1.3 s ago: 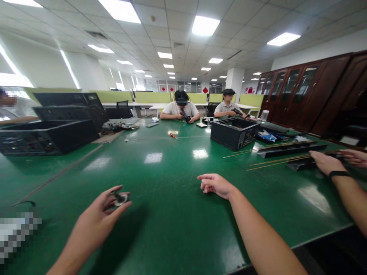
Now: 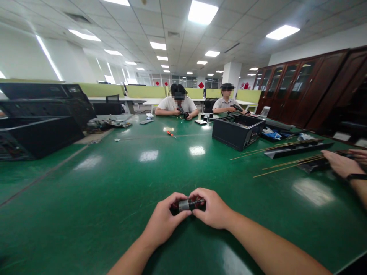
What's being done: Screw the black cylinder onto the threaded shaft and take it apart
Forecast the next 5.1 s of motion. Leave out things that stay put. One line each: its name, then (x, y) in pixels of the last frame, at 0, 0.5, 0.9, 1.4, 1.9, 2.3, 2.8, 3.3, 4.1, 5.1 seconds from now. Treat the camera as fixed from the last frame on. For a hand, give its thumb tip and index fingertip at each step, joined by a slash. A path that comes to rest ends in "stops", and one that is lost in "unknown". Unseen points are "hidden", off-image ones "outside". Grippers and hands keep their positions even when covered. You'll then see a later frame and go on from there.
right hand: (195, 212)/(189, 202) (191, 208)/(189, 206) (192, 209)/(191, 209) (192, 207)/(191, 209) (193, 206)/(192, 208) (193, 207)/(194, 209) (194, 206)/(194, 209) (195, 206)/(194, 207) (196, 204)/(195, 206) (196, 203)/(196, 205)

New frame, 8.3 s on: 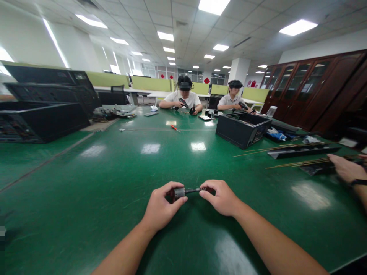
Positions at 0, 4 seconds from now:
right hand: (201, 192)/(199, 194) (210, 195)/(203, 187)

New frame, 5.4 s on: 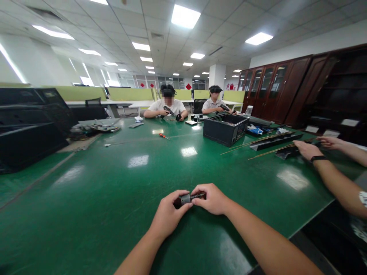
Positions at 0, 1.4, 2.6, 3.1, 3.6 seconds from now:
right hand: (194, 201)/(191, 199) (195, 200)/(194, 198) (197, 197)/(196, 195) stops

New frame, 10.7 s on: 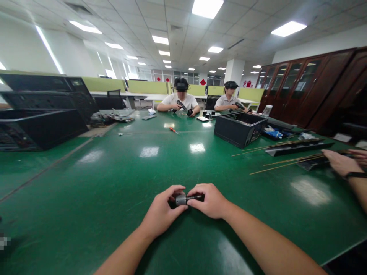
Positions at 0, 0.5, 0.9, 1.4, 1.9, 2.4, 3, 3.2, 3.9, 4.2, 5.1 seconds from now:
right hand: (188, 203)/(186, 200) (189, 201)/(187, 199) (190, 201)/(188, 199) (191, 200)/(190, 198) (192, 200)/(190, 197) (193, 200)/(191, 198) (193, 199)/(192, 197) (194, 199)/(192, 197) (194, 198)/(192, 195) (194, 198)/(193, 195) (197, 196)/(195, 194)

